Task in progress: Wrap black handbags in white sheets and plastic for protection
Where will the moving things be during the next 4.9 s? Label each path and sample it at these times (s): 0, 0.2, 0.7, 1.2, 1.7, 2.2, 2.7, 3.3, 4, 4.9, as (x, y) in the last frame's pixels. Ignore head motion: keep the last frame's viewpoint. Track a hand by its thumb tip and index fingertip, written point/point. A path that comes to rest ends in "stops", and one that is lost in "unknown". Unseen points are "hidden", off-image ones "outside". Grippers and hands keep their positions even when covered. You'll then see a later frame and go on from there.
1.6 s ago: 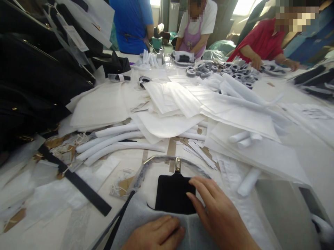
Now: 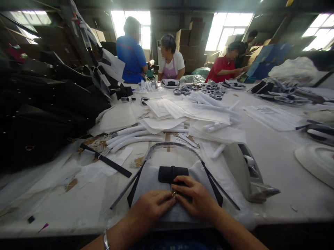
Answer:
right hand: (179, 194)/(171, 187) (177, 194)/(170, 188) (175, 195)/(173, 193) (181, 189)/(176, 184) (186, 198)/(179, 181) (186, 213)/(183, 189) (191, 211)/(186, 184) (195, 183)/(188, 176) (180, 165)/(168, 161) (189, 196)/(180, 181)

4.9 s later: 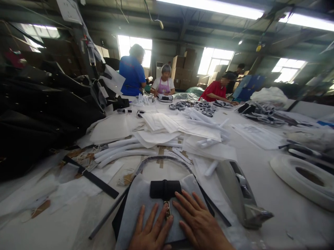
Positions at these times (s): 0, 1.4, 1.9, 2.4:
rectangular white foam pad: hidden hidden outside (200, 236)
right hand: (182, 222)/(172, 203) outside outside outside/(206, 228)

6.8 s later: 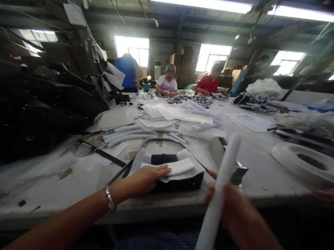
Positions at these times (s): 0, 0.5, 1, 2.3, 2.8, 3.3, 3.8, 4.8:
black handbag with gold clasp: (166, 172) (165, 174) (165, 172) (164, 169) (165, 170) (162, 168) (160, 152) (157, 152)
thin white wrapping sheet: (144, 161) (143, 159) (144, 164) (155, 173) (155, 174) (150, 169) (155, 154) (153, 153)
rectangular white foam pad: (168, 170) (169, 169) (166, 169) (165, 172) (164, 170) (155, 164) (156, 147) (153, 146)
white foam tube: (232, 197) (193, 200) (166, 186) (157, 196) (156, 196) (153, 177) (150, 160) (150, 159)
left hand: (153, 181)/(173, 169) (156, 180)/(174, 171) (162, 190)/(172, 168) (171, 181)/(184, 174) (171, 180)/(184, 174) (167, 177)/(174, 162) (154, 157)/(158, 141) (151, 157)/(155, 141)

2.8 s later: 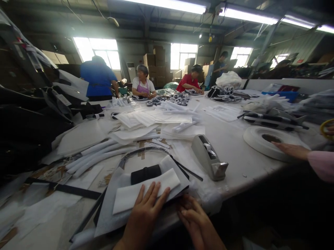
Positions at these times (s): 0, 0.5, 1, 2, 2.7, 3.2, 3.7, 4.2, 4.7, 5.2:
black handbag with gold clasp: (147, 191) (143, 191) (137, 173) (134, 173) (139, 179) (140, 181) (145, 188) stops
thin white wrapping sheet: (136, 201) (127, 197) (132, 177) (129, 175) (129, 187) (131, 189) (141, 196) stops
rectangular white foam pad: (147, 191) (134, 189) (132, 168) (128, 168) (130, 175) (136, 181) (143, 192) stops
white foam tube: (144, 224) (136, 201) (130, 181) (131, 179) (136, 189) (140, 199) (85, 227) stops
small white paper strip: hidden hidden hidden hidden hidden hidden hidden (155, 141) (168, 151) (170, 195)
left hand: (156, 202)/(169, 189) (150, 201)/(153, 182) (129, 183)/(131, 164) (126, 183)/(126, 163) (133, 187)/(143, 168) (145, 188)/(155, 176) (155, 197)/(163, 185) (157, 203)/(164, 191) (154, 207)/(165, 195) (151, 206)/(163, 193)
right hand: (185, 211)/(182, 195) (174, 204)/(173, 190) (196, 176)/(193, 172) (166, 176)/(163, 175) (159, 187)/(155, 178) (163, 203)/(159, 199) unknown

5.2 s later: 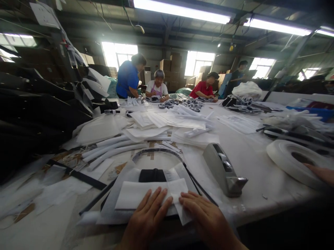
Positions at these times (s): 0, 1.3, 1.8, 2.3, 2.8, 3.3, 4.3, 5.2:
small white paper strip: (180, 201) (179, 188) hidden hidden hidden hidden hidden hidden
clear plastic film strip: hidden (231, 234) (172, 178) (175, 184) (176, 184) (178, 187) (178, 187) hidden
clear plastic film strip: hidden (185, 249) hidden hidden hidden hidden outside (181, 199)
left hand: (160, 210)/(173, 198) (163, 207)/(178, 199) (167, 210)/(177, 201) (168, 215)/(175, 206) (166, 213)/(174, 205) (164, 211)/(175, 202) (165, 215)/(179, 205) (170, 215)/(176, 207)

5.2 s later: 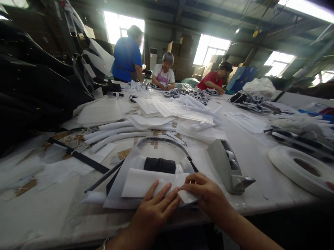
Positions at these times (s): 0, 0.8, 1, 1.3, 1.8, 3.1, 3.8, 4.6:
clear plastic film strip: (187, 192) (181, 184) (182, 183) (181, 182) (184, 186) (184, 186) (184, 186) hidden
clear plastic film strip: hidden hidden hidden hidden (231, 228) (231, 228) (212, 212) (184, 187)
left hand: (174, 206)/(181, 199) (173, 204)/(180, 194) (176, 203)/(180, 195) (177, 203)/(181, 195) (172, 199)/(182, 194) (174, 206)/(181, 195) (177, 204)/(182, 195) (175, 199)/(178, 194)
right hand: (190, 188)/(180, 190) (180, 182)/(183, 177) (181, 179)/(184, 173) (181, 175)/(184, 174) (206, 166)/(207, 166) (254, 189)/(253, 194) (213, 215)/(214, 211) (177, 182)/(179, 176)

